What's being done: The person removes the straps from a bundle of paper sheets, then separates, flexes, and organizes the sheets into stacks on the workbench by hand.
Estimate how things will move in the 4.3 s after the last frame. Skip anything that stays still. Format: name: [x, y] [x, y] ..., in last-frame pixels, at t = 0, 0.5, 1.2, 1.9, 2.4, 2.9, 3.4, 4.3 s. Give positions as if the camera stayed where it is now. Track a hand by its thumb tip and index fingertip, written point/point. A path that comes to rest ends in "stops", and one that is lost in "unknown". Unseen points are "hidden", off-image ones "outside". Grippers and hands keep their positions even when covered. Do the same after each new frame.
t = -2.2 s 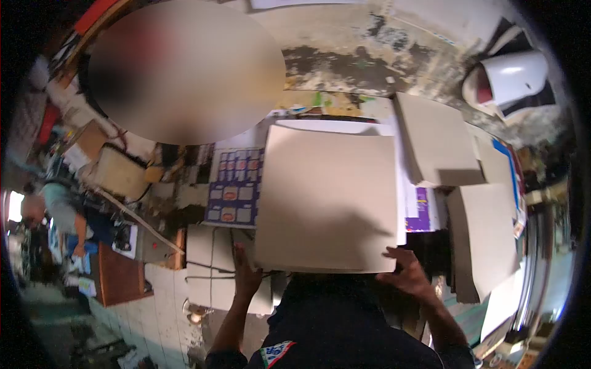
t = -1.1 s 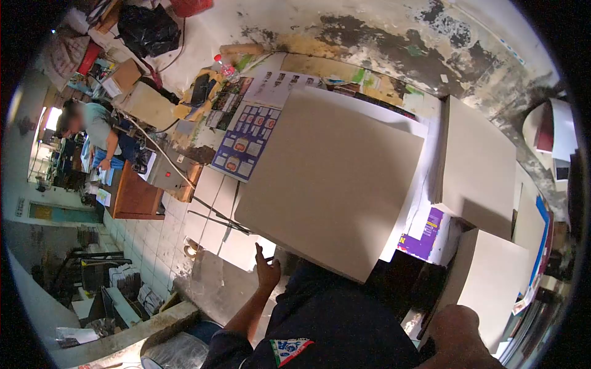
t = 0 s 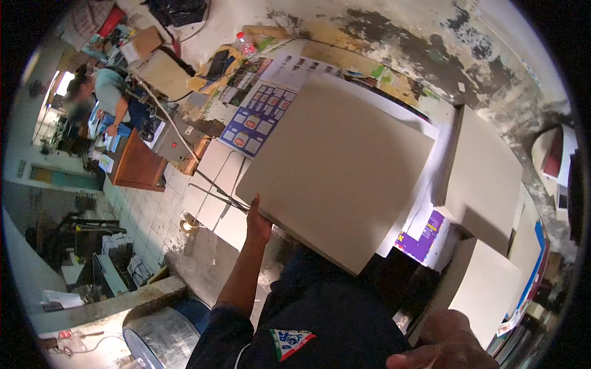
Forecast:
stack of grey-beige paperboard sheets: [338, 172] [352, 160] [392, 44] [465, 183] [495, 337] [481, 327] [478, 311] [475, 312]
left hand: [255, 196]/[267, 191] [260, 175]/[249, 170] [226, 73]/[218, 60] [353, 88]/[350, 86] [536, 276]/[528, 264] [469, 273]/[503, 254] [478, 252]/[499, 244] [343, 207]/[341, 169]

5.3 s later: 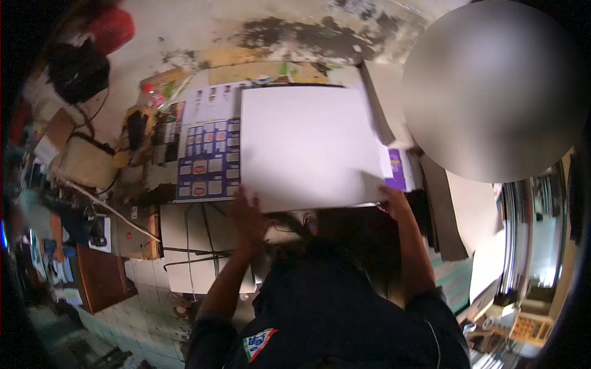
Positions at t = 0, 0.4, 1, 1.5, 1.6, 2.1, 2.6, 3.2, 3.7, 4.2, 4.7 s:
stack of white-faced, grey-backed paperboard sheets: [309, 148] [303, 144] [312, 156] [305, 111] [306, 106] [304, 104] [315, 83] [305, 148] [304, 134] [311, 103] [305, 137]
left hand: [275, 218]/[260, 195] [296, 196]/[292, 195] [304, 115]/[292, 111] [300, 133]/[280, 139] [301, 146]/[281, 150] [299, 146]/[283, 151] [309, 74]/[278, 82] [279, 87]/[260, 101] [251, 96]/[247, 100] [266, 99]/[264, 83] [251, 106]/[242, 98]
right hand: [382, 187]/[382, 187] [385, 175]/[389, 168] [347, 111]/[352, 108] [325, 138]/[342, 138] [326, 146]/[343, 144] [324, 144]/[337, 144] [347, 76]/[367, 79] [312, 91]/[327, 100] [349, 91]/[344, 94] [339, 102]/[337, 86] [344, 104]/[346, 96]

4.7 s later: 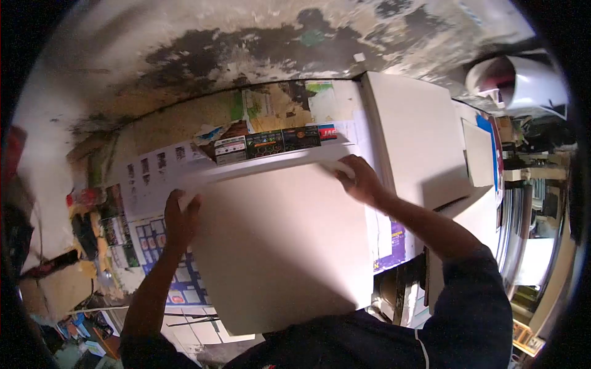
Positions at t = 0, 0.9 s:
stack of white-faced, grey-backed paperboard sheets: [282, 244] [287, 282]
left hand: [198, 202]/[182, 185] [229, 333]/[228, 327]
right hand: [336, 178]/[340, 159] [370, 306]/[368, 299]

